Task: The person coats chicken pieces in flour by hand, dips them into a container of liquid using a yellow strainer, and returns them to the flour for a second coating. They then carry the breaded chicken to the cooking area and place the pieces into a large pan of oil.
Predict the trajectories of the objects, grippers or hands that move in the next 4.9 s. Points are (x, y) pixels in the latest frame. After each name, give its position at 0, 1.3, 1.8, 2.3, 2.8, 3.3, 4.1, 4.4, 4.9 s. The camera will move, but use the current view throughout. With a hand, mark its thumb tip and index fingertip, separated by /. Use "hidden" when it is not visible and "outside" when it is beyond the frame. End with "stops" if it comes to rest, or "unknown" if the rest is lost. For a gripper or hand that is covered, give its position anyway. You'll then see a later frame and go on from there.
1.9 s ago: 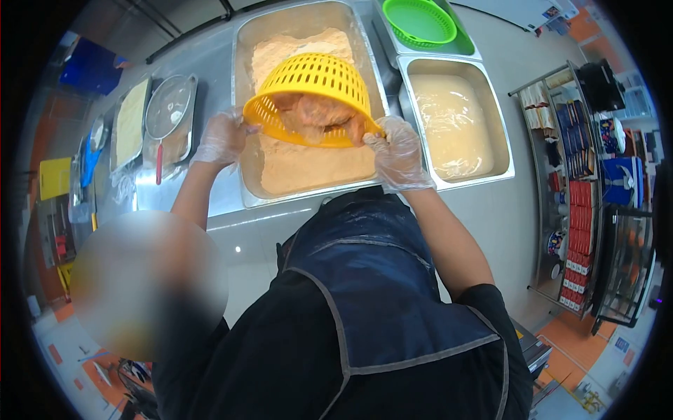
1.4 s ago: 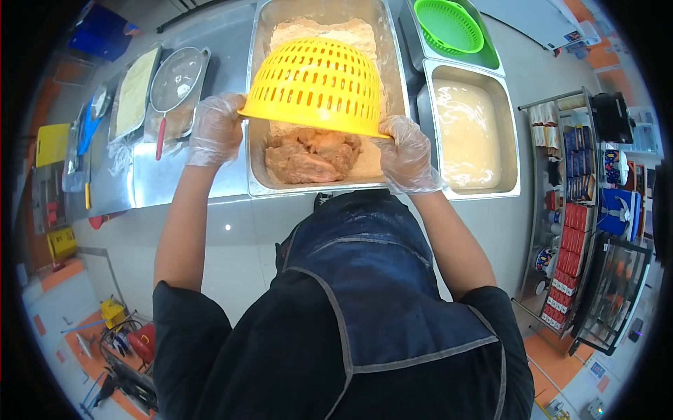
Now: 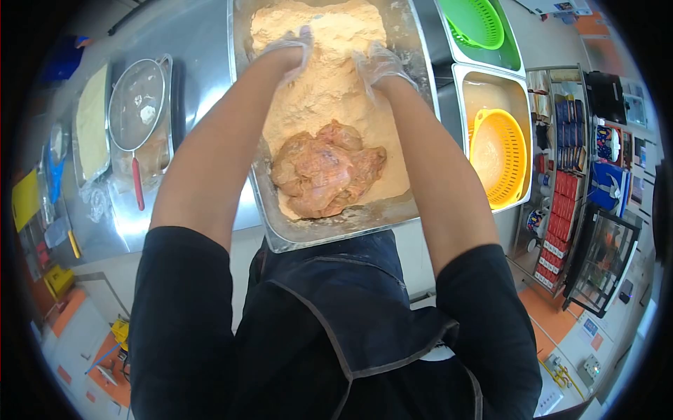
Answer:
pile of chicken pieces: (326, 170) (329, 166) (332, 145) (337, 144) (338, 136) (302, 123) (311, 155) (323, 143) (306, 134)
left hand: (310, 30)/(292, 36) (322, 111)/(299, 129) (306, 81)/(304, 94) (304, 93)/(337, 105) (295, 125)/(325, 133) (307, 39)/(293, 45) (329, 105)/(331, 126) (341, 95)/(349, 114) unknown
right hand: (347, 54)/(363, 46) (377, 138)/(378, 142) (394, 98)/(365, 103) (386, 108)/(363, 118) (378, 120)/(354, 132) (337, 55)/(340, 57) (348, 120)/(350, 122) (351, 115)/(354, 115) (339, 124)/(343, 122)

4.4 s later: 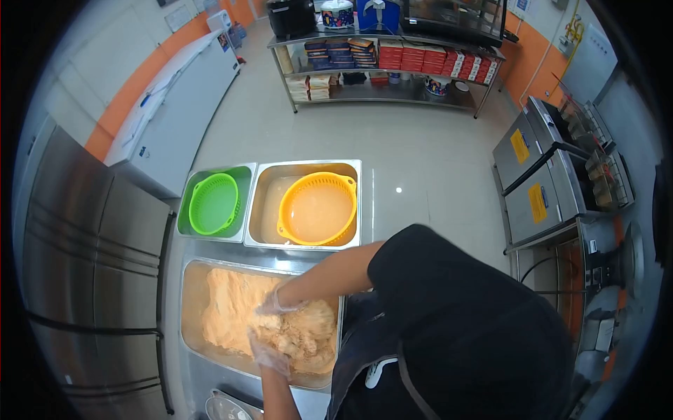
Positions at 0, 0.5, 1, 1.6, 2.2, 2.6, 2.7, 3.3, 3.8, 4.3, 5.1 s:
pile of chicken pieces: (297, 331) (292, 336) (304, 339) (300, 344) (306, 341) (301, 344) (302, 341) (300, 338) (298, 338) (308, 335) (281, 326)
right hand: (280, 310)/(282, 306) (284, 319)/(286, 314) (288, 329)/(290, 325) (265, 327)/(266, 325) (282, 324)/(282, 321) (280, 318)/(279, 316) (283, 320)/(282, 318) (298, 315)/(296, 311) (288, 325)/(293, 320) (257, 301)/(264, 312) (256, 302)/(270, 300)

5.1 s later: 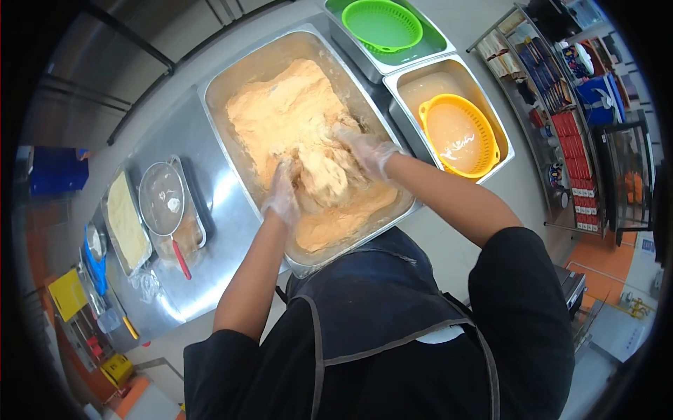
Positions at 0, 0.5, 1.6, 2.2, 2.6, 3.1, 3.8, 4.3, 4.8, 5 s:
pile of chicken pieces: (326, 173) (333, 188) (335, 193) (332, 189) (347, 185) (334, 206) (341, 192) (332, 187) stops
left hand: (284, 158)/(300, 156) (275, 124)/(267, 134) (291, 163)/(293, 175) (271, 168)/(294, 174) (311, 170)/(322, 178) (284, 142)/(270, 154) (284, 167)/(297, 177) (285, 161)/(301, 166) (303, 161)/(324, 163) (288, 158)/(297, 174)
right hand: (336, 131)/(337, 141) (303, 120)/(315, 119) (350, 160)/(344, 150) (350, 135)/(351, 144) (325, 143)/(323, 158) (302, 167)/(305, 164) (356, 149)/(358, 156) (346, 144)/(331, 150) (335, 149)/(325, 169) (340, 115)/(329, 123)

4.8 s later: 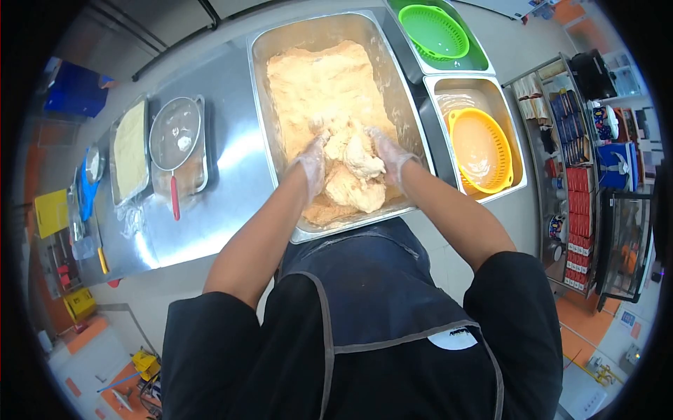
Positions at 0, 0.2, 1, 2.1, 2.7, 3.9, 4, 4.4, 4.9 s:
pile of chicken pieces: (352, 168) (354, 165) (345, 176) (354, 179) (359, 163) (353, 151) (355, 156) (328, 174) (334, 174)
left hand: (331, 127)/(349, 137) (316, 122)/(317, 142) (343, 122)/(354, 137) (331, 129)/(339, 139) (327, 114)/(330, 128) (334, 98)/(351, 113) (330, 99)/(347, 118) (318, 87)/(304, 98) (348, 117)/(352, 135)
right hand: (364, 124)/(348, 143) (377, 95)/(363, 102) (358, 124)/(356, 133) (376, 139)/(381, 142) (391, 103)/(384, 109) (372, 122)/(356, 130) (377, 109)/(371, 118) (336, 128)/(344, 127) (344, 130)/(350, 133)

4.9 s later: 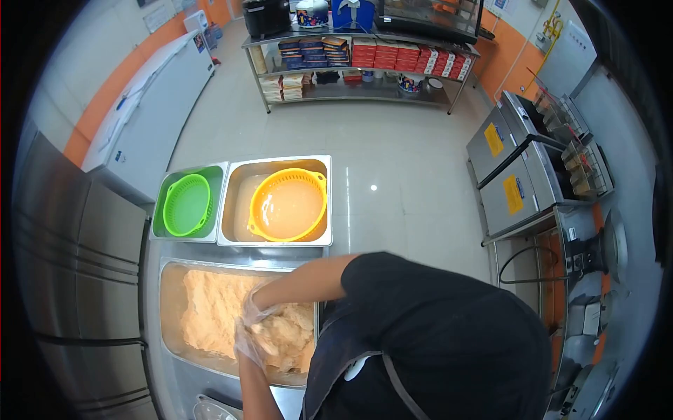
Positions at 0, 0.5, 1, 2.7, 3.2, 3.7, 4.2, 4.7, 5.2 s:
pile of chicken pieces: (282, 336) (279, 335) (283, 336) (272, 337) (283, 332) (279, 337) (273, 336) (263, 334) (258, 330)
left hand: (235, 318)/(253, 315) (240, 323)/(255, 319) (241, 329)/(257, 322) (239, 323)/(232, 325) (244, 325)/(258, 320) (236, 335)/(252, 327) (228, 348)/(241, 336) (224, 348)/(242, 330) (224, 335)/(240, 322)
right hand: (250, 316)/(255, 309) (251, 315)/(257, 308) (255, 313)/(264, 307) (230, 318)/(235, 312) (255, 316)/(259, 309) (247, 312)/(249, 306) (241, 308)/(240, 302) stops

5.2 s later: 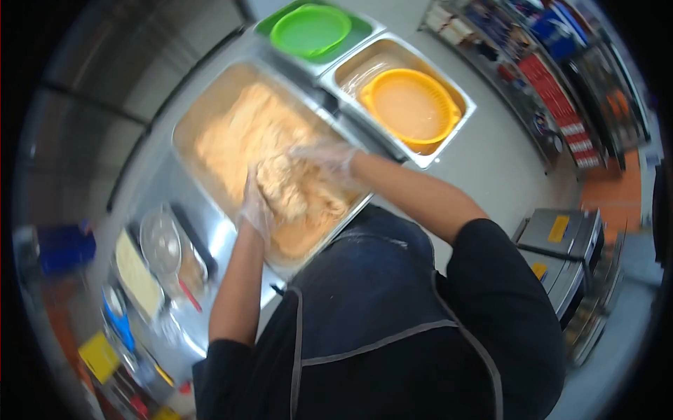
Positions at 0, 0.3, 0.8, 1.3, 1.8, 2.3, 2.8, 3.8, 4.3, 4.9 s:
long breaded chicken piece: hidden hidden hidden hidden hidden (247, 175) (255, 165) (260, 152) (463, 274) (547, 362)
breaded chicken piece: hidden hidden hidden hidden hidden (284, 147) (272, 150) (281, 140) (500, 330) outside
left hand: (252, 166)/(276, 166) (234, 178)/(241, 186) (278, 184)/(268, 184) (273, 185)/(269, 178) (265, 195)/(257, 195) (254, 177)/(241, 183) (253, 163)/(247, 159) (253, 152)/(238, 147) (476, 271)/(463, 266) (555, 361)/(557, 358)
right hand: (290, 153)/(287, 153) (313, 153)/(312, 144) (300, 155)/(301, 149) (293, 159)/(302, 152) (295, 153)/(295, 145) (287, 147)/(288, 138) (272, 144)/(273, 138) (290, 142)/(293, 136) (499, 333)/(497, 330) outside

